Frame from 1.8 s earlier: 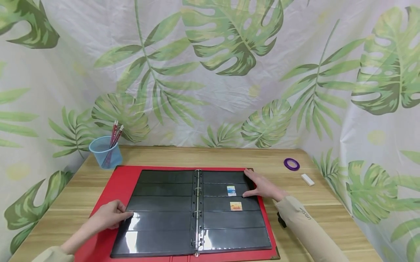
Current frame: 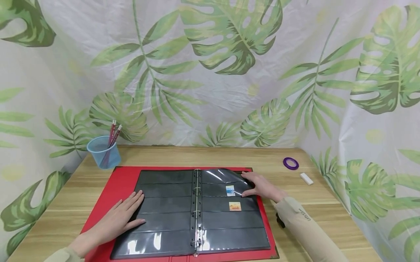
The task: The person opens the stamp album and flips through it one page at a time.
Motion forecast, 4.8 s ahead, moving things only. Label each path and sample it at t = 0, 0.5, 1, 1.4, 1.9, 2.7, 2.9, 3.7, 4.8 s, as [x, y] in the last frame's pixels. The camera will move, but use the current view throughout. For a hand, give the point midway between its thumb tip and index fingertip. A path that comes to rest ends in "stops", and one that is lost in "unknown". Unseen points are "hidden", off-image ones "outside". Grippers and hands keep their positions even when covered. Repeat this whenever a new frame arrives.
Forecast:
black album page with blue and orange stamps: [232, 210] [232, 209] [232, 208] [233, 203] [229, 195] [216, 191] [214, 190] [201, 192] [162, 199]
left hand: [139, 207] [140, 207] [140, 207] [140, 208] [139, 207] [186, 169] [200, 161] [197, 152] [139, 168]
right hand: [232, 184] [234, 184] [243, 176] [244, 170] [234, 150] [211, 140] [207, 139] [194, 153] [199, 175]

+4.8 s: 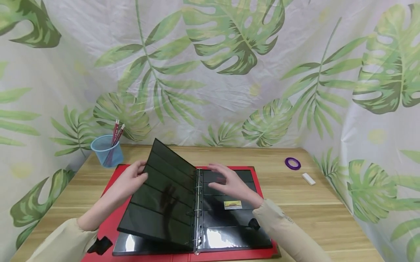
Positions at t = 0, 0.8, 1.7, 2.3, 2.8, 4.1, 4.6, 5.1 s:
black album page with blue and orange stamps: [164, 198] [163, 210] stops
black album page with blue and yellow stamps: [233, 210] [233, 210] [233, 210] [233, 210] [240, 214] [242, 215] [239, 212] [230, 205]
left hand: [142, 167] [132, 192] [140, 201] [142, 203] unknown
right hand: [201, 175] [233, 179] [238, 183] [237, 183] [236, 185] [248, 174] [241, 160] [227, 148]

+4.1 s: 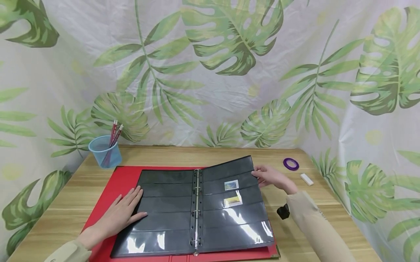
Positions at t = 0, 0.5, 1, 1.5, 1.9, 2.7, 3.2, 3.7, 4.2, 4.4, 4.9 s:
black album page with blue and yellow stamps: [233, 204] [232, 197] [224, 189] [218, 187] [215, 188] [186, 192] [167, 194] [159, 203] [160, 207] [161, 208] [162, 211]
right hand: [246, 174] [239, 160] [225, 148] [216, 145] [209, 144] [183, 163] [192, 173] [219, 180] [227, 188] [227, 189] unknown

